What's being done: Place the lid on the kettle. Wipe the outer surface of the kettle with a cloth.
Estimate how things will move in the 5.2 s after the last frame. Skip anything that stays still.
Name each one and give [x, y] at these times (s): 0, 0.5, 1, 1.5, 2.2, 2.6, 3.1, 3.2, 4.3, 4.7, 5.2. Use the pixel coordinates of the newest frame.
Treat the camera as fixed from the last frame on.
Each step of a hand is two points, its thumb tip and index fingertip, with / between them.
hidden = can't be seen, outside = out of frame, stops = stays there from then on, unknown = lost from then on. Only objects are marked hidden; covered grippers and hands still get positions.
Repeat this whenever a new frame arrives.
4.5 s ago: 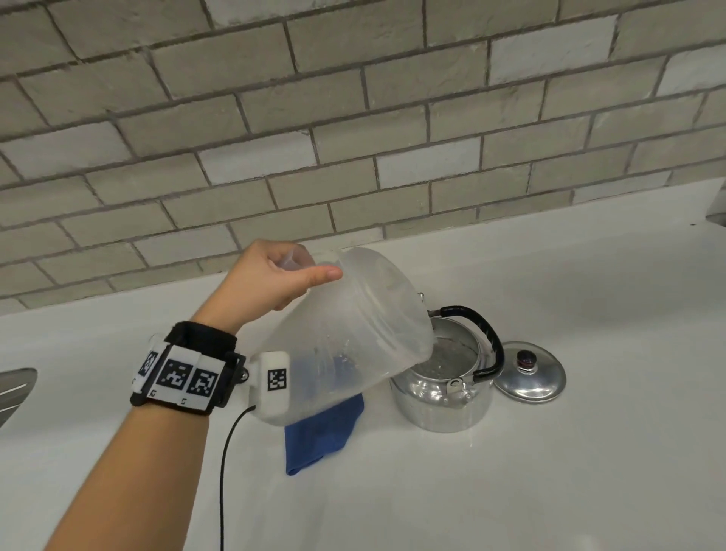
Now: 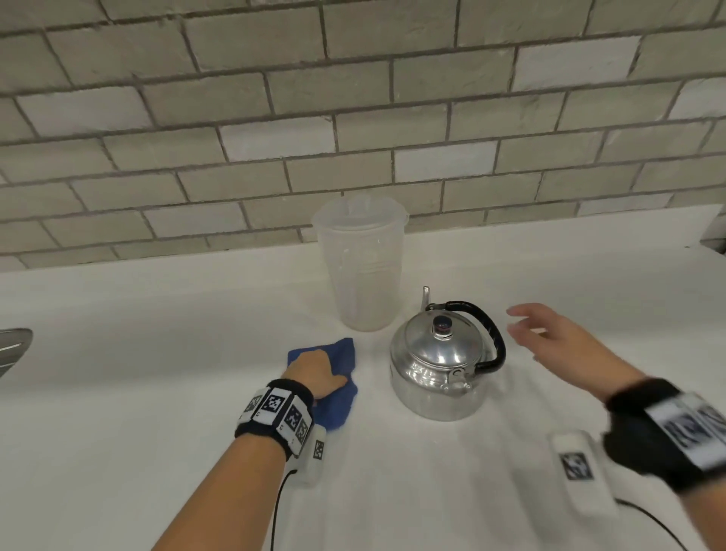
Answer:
steel kettle with black handle: [441, 369] [453, 368] [451, 361] [449, 369] [443, 364] [428, 363] [429, 365] [431, 367] [435, 368] [434, 370] [427, 367]
steel kettle lid with knob: [442, 336] [448, 333] [443, 330] [437, 337] [449, 344] [414, 334] [427, 333] [429, 335] [431, 337] [427, 338] [415, 343]
blue cloth: [329, 381] [427, 367] [423, 367] [408, 362] [396, 354] [395, 369] [392, 357] [391, 354] [389, 361] [379, 366] [386, 364]
left hand: [345, 378]/[326, 375] [427, 330]/[422, 327] [400, 324]/[411, 320] [407, 312]/[415, 312] [405, 320]/[412, 326] [375, 325]/[390, 331] unknown
right hand: [506, 322]/[499, 310] [460, 308]/[454, 274] [453, 314]/[443, 277] [425, 333]/[431, 314] [420, 338]/[431, 307] [381, 302]/[419, 298] [408, 278]/[421, 293] [420, 278]/[425, 290] [446, 330]/[457, 281] [435, 371]/[449, 327] [381, 331]/[425, 322]

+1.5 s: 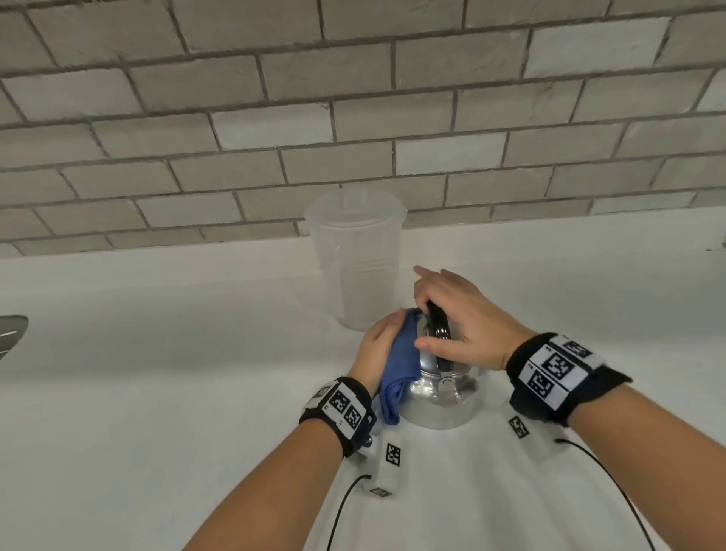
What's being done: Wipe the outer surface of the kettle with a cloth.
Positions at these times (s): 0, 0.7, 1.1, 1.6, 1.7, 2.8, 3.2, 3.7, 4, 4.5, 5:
steel kettle with black handle: [440, 379] [434, 374] [419, 370] [420, 373] [423, 374] [426, 377] [424, 380] [417, 376] [418, 371] [422, 373] [410, 375]
steel kettle lid with knob: [429, 345] [441, 353] [406, 340] [420, 339] [422, 340] [422, 344] [418, 346] [405, 351] [403, 353] [402, 350] [402, 347]
blue cloth: [400, 366] [389, 357] [387, 373] [384, 360] [383, 357] [381, 364] [370, 370] [378, 368] [383, 366] [391, 364] [317, 369]
left hand: [401, 314]/[410, 313] [400, 321]/[407, 328] [367, 326]/[384, 332] unknown
right hand: [416, 340]/[423, 320] [410, 346]/[424, 312] [371, 305]/[414, 301] [401, 280]/[416, 296] [415, 280]/[420, 292] [438, 339]/[454, 284] [424, 382]/[442, 335] [369, 336]/[417, 328] [369, 332]/[411, 329] [376, 308]/[402, 310] [381, 309]/[401, 309]

